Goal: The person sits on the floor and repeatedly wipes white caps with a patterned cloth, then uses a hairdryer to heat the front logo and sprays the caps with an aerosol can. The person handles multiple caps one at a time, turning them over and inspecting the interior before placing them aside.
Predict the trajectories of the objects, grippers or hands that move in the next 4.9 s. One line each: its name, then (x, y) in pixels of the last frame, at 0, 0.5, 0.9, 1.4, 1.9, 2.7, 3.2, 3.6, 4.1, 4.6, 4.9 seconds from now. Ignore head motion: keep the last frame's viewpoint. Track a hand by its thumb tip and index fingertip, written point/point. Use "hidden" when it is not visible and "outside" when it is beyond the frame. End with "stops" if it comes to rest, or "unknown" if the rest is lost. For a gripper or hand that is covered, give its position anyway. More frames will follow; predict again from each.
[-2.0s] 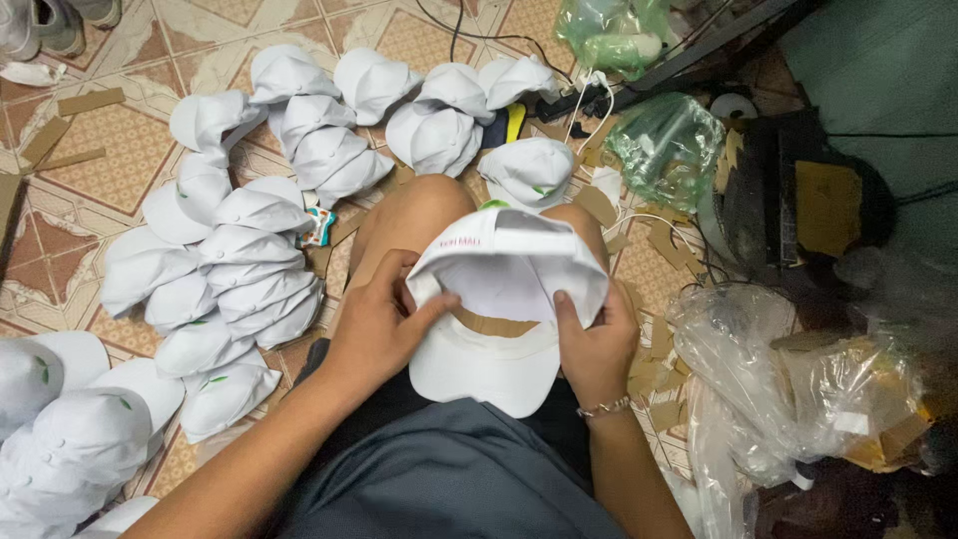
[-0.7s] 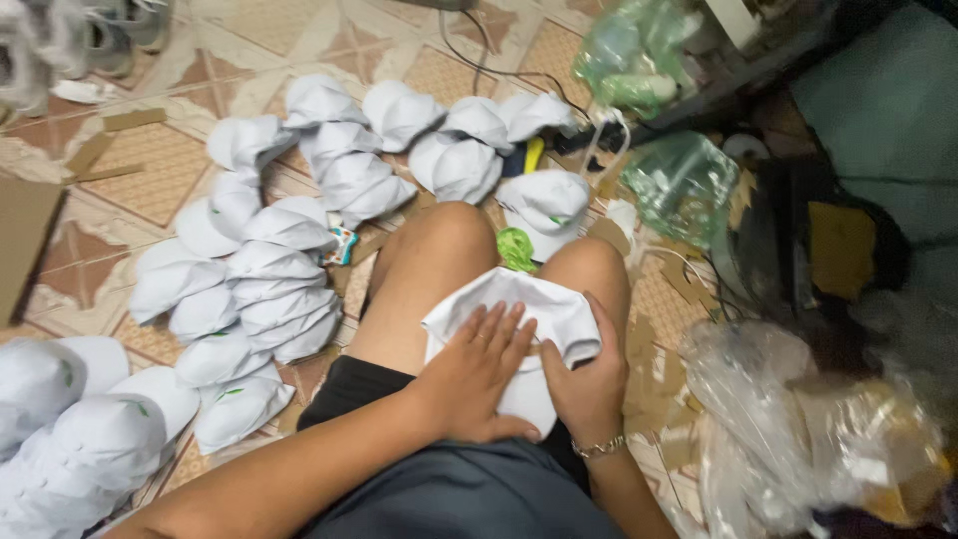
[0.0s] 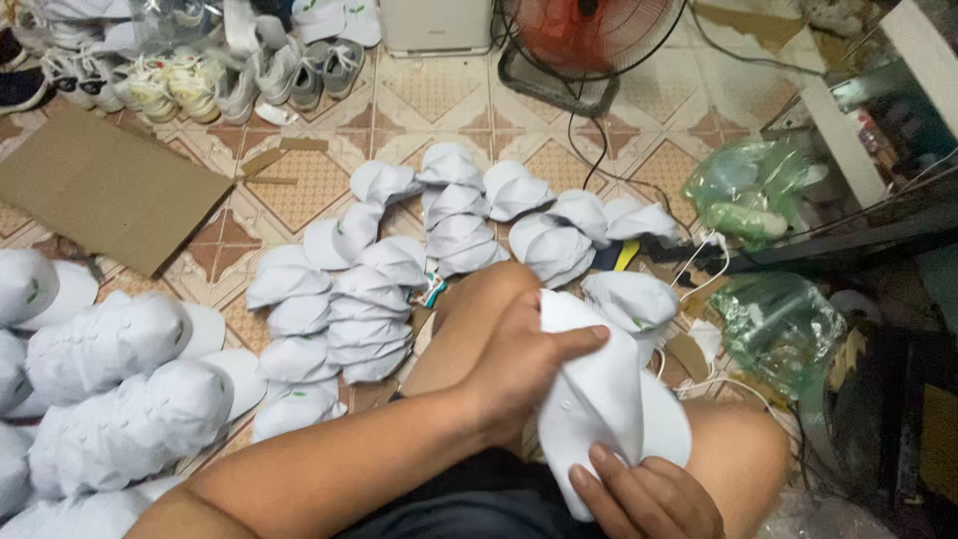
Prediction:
white cap with green sprout logo: (602, 401) (450, 81) hidden hidden hidden (471, 106) stops
white cap with green sprout logo: (632, 304) (632, 304) (632, 304) (601, 324) (622, 300) (610, 313) (610, 297) (589, 332) (592, 285) (551, 283) (539, 291)
left hand: (599, 315)/(596, 313) (424, 95)/(432, 90) (402, 118)/(412, 119) (425, 223)/(422, 223) (574, 242)/(573, 233) (580, 260)/(575, 255) (622, 272)/(620, 276) (606, 291)/(604, 263) (567, 223)/(539, 194) (542, 231)/(527, 211) (535, 233)/(527, 219)
right hand: (613, 477)/(599, 466) (648, 390)/(652, 373) (604, 329)/(609, 328) (631, 311)/(642, 316) (634, 297)/(659, 267) (626, 307)/(643, 282) (589, 320)/(660, 271) (632, 328)/(631, 320) (632, 296)/(633, 287) (480, 469)/(465, 449) (465, 522)/(439, 505)

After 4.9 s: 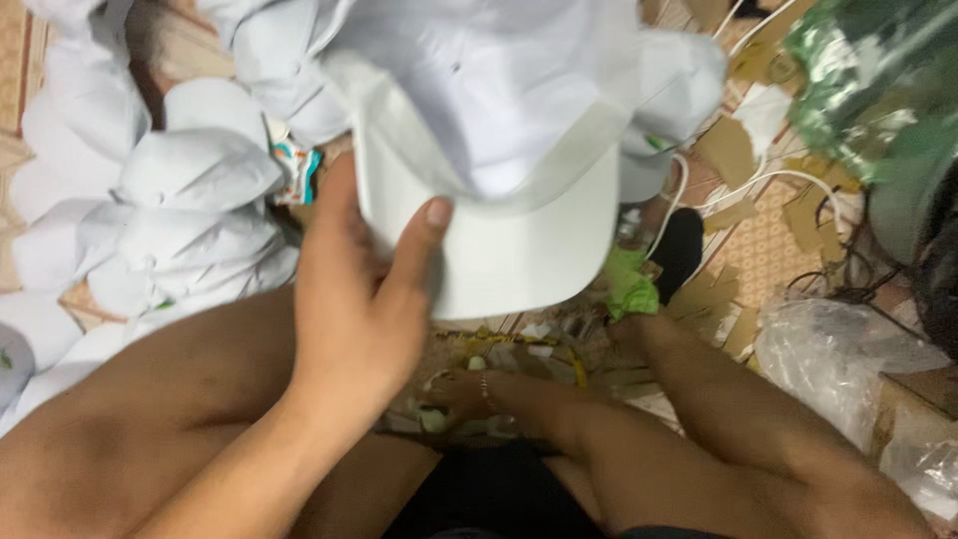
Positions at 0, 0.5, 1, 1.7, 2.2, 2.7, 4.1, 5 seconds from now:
white cap with green sprout logo: (486, 142) (550, 258) outside outside (446, 462) (459, 356) outside outside
green striped watermelon plush toy: (454, 404) (491, 461) outside outside (517, 454) (506, 313) hidden outside
green and brown patterned cloth: (626, 284) (626, 284) (626, 284) (626, 284) (626, 284) (570, 274) outside outside
left hand: (437, 206)/(408, 139) (455, 336)/(388, 235) outside outside outside/(311, 442) (395, 398)/(354, 303) outside outside
right hand: (455, 443)/(423, 433) (545, 466)/(496, 451) outside outside (677, 278)/(724, 252) (570, 263)/(563, 256) outside outside

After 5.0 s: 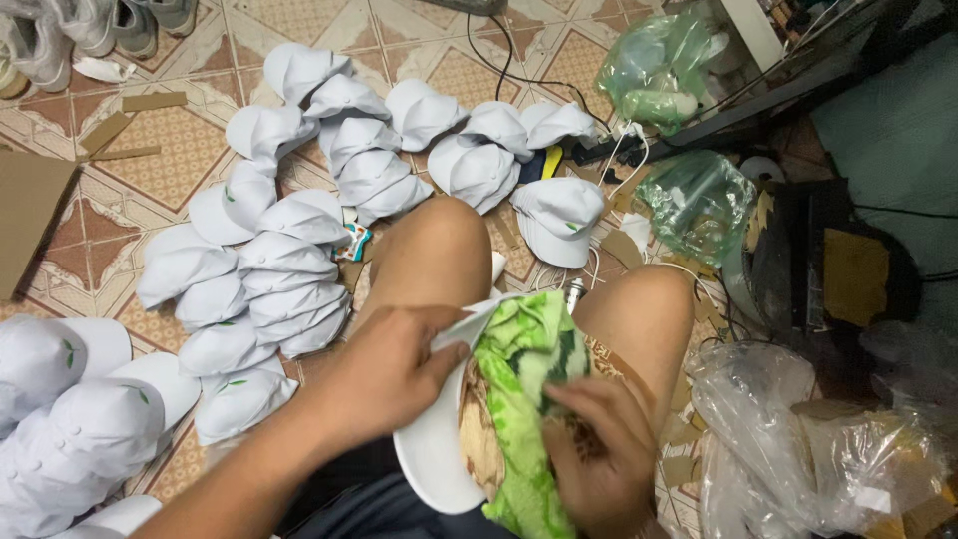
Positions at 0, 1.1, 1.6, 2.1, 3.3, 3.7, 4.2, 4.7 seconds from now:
white cap with green sprout logo: (446, 419) (499, 351) (486, 364) (495, 345) (505, 343) (516, 350) (501, 359) (472, 337)
green and brown patterned cloth: (527, 404) (582, 376) (564, 381) (578, 386) (543, 319) stops
left hand: (461, 348)/(472, 328) (495, 433)/(499, 336) (476, 460)/(470, 344) (464, 430)/(481, 322) (507, 449)/(497, 328) (516, 435)/(507, 345) (498, 470)/(489, 344) (445, 433)/(456, 356)
right hand: (539, 427)/(543, 388) (509, 436)/(501, 424) (479, 414)/(480, 411) (475, 427)/(476, 411) (538, 394)/(560, 357) (519, 387)/(533, 355) (495, 449)/(500, 412) (479, 416)/(491, 385)

